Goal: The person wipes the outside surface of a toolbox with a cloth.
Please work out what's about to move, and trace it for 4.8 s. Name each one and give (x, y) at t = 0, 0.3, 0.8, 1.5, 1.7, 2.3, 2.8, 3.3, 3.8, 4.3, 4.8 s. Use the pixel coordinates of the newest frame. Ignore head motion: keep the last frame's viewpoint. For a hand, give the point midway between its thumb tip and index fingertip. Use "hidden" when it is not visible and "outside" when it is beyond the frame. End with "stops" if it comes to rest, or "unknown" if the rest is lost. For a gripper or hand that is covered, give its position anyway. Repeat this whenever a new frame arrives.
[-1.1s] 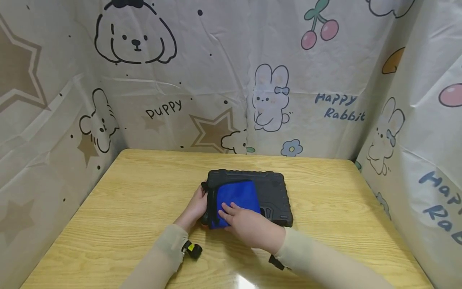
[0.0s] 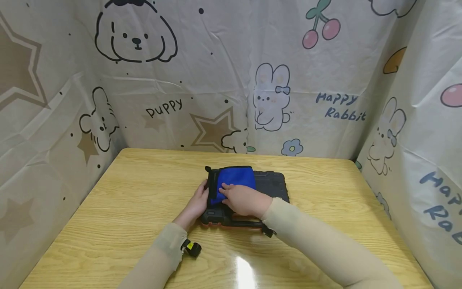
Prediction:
blue cloth with black trim: (232, 185) (230, 177) (228, 184) (227, 203) (227, 204) (229, 205) (258, 196) (290, 179) (317, 173) (311, 186) (311, 192)
right hand: (216, 194) (214, 187) (212, 197) (212, 218) (213, 220) (222, 217) (258, 189) (291, 164) (313, 167) (300, 189) (297, 201)

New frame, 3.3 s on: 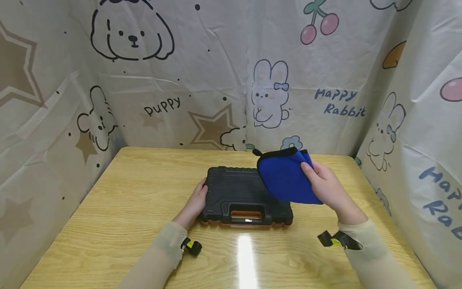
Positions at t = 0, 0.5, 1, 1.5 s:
blue cloth with black trim: (289, 177) (316, 170) (310, 183) (311, 189)
right hand: (290, 161) (312, 164) (299, 187) (296, 198)

